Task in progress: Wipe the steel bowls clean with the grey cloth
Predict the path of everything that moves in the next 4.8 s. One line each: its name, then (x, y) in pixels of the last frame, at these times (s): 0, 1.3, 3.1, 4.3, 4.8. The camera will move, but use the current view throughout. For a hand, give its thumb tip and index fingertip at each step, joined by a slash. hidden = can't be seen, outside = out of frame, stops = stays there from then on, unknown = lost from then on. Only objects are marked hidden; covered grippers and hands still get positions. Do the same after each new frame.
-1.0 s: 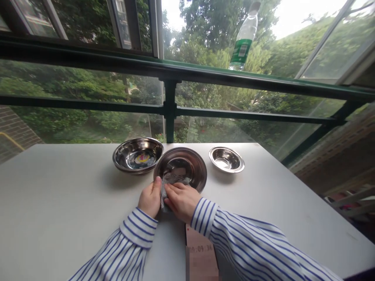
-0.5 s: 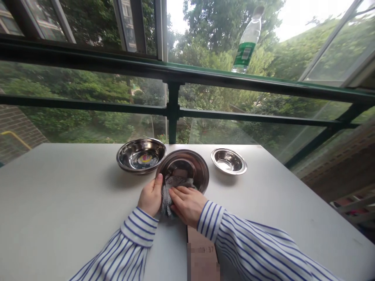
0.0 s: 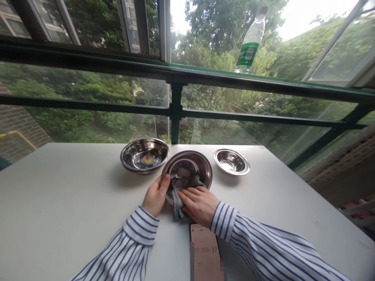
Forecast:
grey cloth: (182, 194) (182, 191) (191, 195) (181, 194) (175, 194)
left hand: (170, 173)/(173, 171) (173, 180)/(177, 178) (167, 173)/(171, 174) (167, 178)/(170, 170) (167, 178)/(170, 170)
right hand: (183, 208)/(177, 194) (183, 206)/(177, 193) (191, 209)/(185, 195) (182, 210)/(176, 194) (176, 212)/(172, 194)

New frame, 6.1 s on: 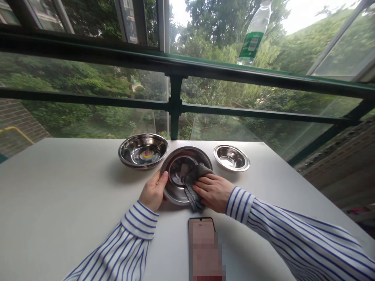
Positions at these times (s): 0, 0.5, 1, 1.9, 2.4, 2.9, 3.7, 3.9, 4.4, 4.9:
grey cloth: (195, 184) (193, 189) (177, 190) (191, 189) (182, 193) (179, 194) (192, 190) (180, 189) (195, 184) (190, 190)
right hand: (200, 201)/(191, 189) (194, 205)/(185, 191) (176, 205)/(172, 190) (192, 203)/(187, 191) (184, 208)/(177, 194) (181, 212)/(174, 195) (194, 206)/(188, 194) (179, 204)/(175, 190) (199, 199)/(191, 189) (190, 205)/(184, 195)

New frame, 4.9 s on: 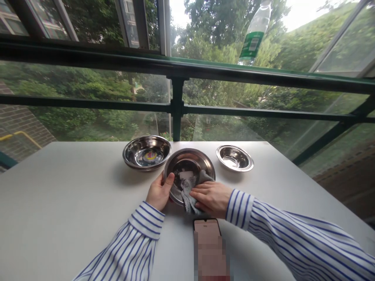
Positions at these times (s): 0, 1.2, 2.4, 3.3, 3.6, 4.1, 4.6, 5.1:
medium steel bowl: (189, 177) (188, 178) (191, 180) (190, 180) (192, 180) (193, 181) stops
grey cloth: (194, 190) (182, 170) (184, 177) (182, 181) (184, 184) (185, 187) (183, 186) (180, 175)
right hand: (194, 206)/(187, 196) (178, 188)/(171, 182) (190, 185)/(183, 178) (183, 195)/(177, 188) (199, 231)/(182, 188) (197, 219)/(184, 190) (186, 196)/(181, 193) (184, 182)/(181, 179)

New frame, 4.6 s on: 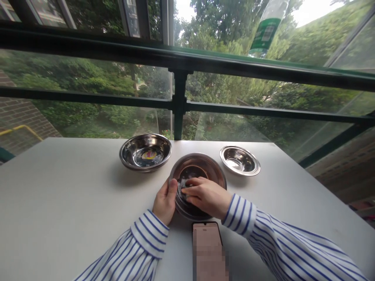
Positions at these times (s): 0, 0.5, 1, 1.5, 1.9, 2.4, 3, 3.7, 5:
grey cloth: (184, 188) (181, 176) (185, 173) (189, 187) (181, 173) (179, 179) (183, 187) (180, 186) (196, 187)
right hand: (187, 199)/(182, 195) (185, 183)/(182, 180) (188, 176)/(186, 175) (191, 199)/(188, 202) (183, 178)/(180, 177) (181, 185)/(181, 185) (186, 192)/(186, 193) (184, 193)/(182, 193) (194, 191)/(194, 192)

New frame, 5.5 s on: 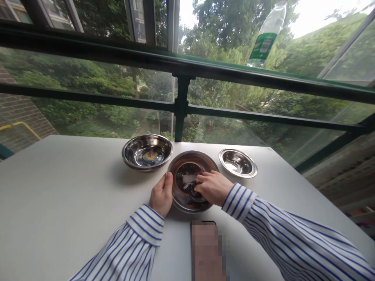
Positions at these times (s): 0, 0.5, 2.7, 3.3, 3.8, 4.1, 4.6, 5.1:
medium steel bowl: (193, 182) (194, 182) (187, 187) (188, 186) (188, 195) (189, 201) (191, 192) (191, 190)
grey cloth: (197, 190) (188, 174) (171, 183) (173, 193) (170, 189) (171, 205) (183, 183) (175, 180)
left hand: (171, 174)/(176, 170) (172, 175)/(176, 172) (163, 174)/(173, 170) (162, 174)/(172, 172) unknown
right hand: (196, 191)/(196, 193) (189, 174)/(187, 173) (172, 190)/(174, 189) (175, 202)/(175, 204) (171, 196)/(170, 197) (176, 213)/(173, 217) (182, 181)/(182, 183) (178, 187)/(177, 188)

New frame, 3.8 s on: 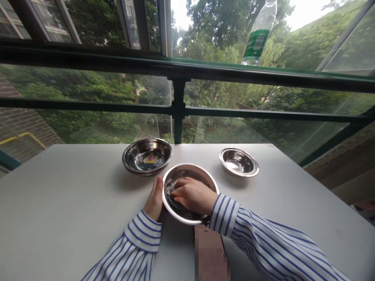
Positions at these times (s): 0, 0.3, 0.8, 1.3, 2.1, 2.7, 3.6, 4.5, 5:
medium steel bowl: (191, 197) (191, 203) (193, 194) (194, 192) (192, 188) (193, 190) (192, 188) stops
grey cloth: (172, 191) (174, 208) (186, 185) (177, 183) (186, 178) (180, 185) (176, 191) (199, 188) (198, 191)
right hand: (174, 199)/(173, 200) (180, 216)/(176, 219) (185, 183)/(185, 185) (180, 190)/(179, 190) (186, 179)/(185, 179) (182, 190)/(184, 193) (179, 197)/(180, 199) (197, 184)/(199, 186) (198, 197)/(200, 198)

